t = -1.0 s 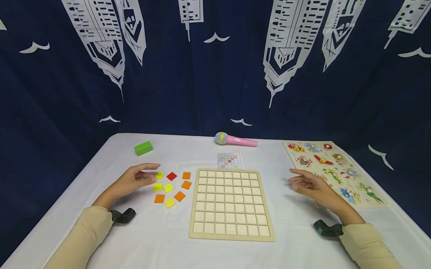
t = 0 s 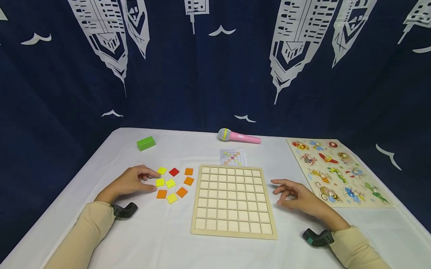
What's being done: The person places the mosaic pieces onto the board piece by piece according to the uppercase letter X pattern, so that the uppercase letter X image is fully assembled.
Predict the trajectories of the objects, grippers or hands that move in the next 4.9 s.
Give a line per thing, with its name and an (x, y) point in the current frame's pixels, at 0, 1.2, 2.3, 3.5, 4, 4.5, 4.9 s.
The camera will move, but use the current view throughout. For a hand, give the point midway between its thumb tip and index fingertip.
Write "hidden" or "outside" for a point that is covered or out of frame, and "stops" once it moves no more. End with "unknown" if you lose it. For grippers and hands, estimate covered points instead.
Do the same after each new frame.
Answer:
yellow square tile: (160, 182) (161, 179) (186, 175) (208, 175) (214, 175) stops
left hand: (163, 183) (163, 181) (186, 177) (211, 175) (217, 176) stops

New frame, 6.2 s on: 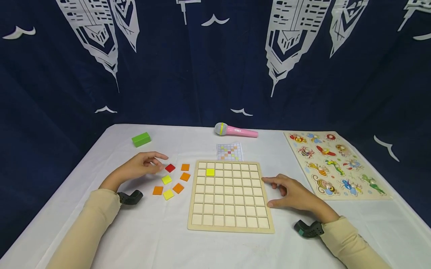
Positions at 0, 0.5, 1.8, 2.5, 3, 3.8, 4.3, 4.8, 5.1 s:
orange square tile: (158, 191) (158, 191) (160, 177) (168, 172) (185, 165) (214, 164) (230, 166) (240, 169) (242, 171)
left hand: (170, 165) (161, 187) (164, 179) (171, 174) (188, 166) (218, 165) (234, 166) (244, 170) (247, 172)

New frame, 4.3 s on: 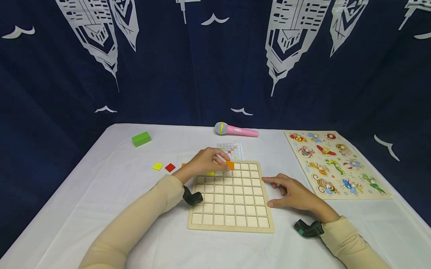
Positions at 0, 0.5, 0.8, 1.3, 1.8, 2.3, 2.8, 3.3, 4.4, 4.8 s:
orange square tile: (230, 165) (240, 169) (242, 171) (245, 172) stops
left hand: (234, 166) (244, 170) (247, 172) (249, 173) (249, 175) (246, 172) (235, 176) (209, 171) (165, 157) (162, 163)

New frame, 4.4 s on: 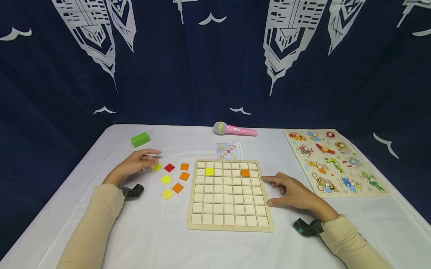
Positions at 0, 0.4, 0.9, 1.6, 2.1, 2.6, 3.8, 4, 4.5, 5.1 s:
yellow square tile: (157, 167) (157, 167) (157, 166) (158, 161) (166, 161) (177, 163) (208, 177) (213, 178) (218, 178) (219, 179)
left hand: (164, 157) (161, 163) (161, 166) (161, 162) (169, 162) (180, 165) (212, 178) (217, 178) (222, 180) (221, 180)

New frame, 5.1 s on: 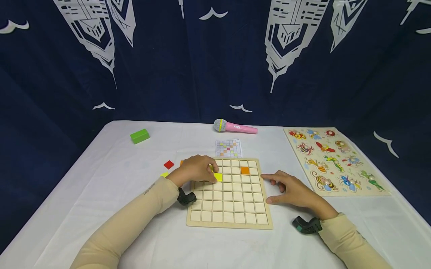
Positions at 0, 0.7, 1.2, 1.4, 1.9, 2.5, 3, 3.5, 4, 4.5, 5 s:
orange square tile: (177, 185) (177, 185) (177, 185) (177, 185) (177, 185) (177, 185) (179, 184) (181, 178) (186, 175) (202, 172) (219, 174)
left hand: (221, 178) (202, 165) (184, 176) (181, 183) (180, 185) (180, 185) (181, 185) (183, 180) (189, 176) (204, 172) (222, 174)

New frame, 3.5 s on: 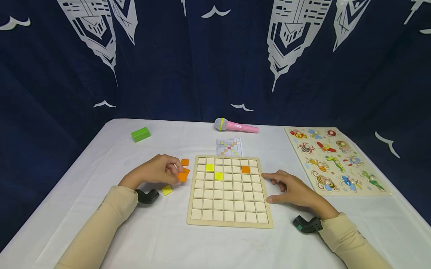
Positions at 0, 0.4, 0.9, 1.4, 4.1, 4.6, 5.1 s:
orange square tile: (182, 177) (187, 173) (202, 170) (220, 173) (237, 177) stops
left hand: (184, 179) (190, 175) (205, 171) (223, 173) (227, 174) (209, 170) (185, 151)

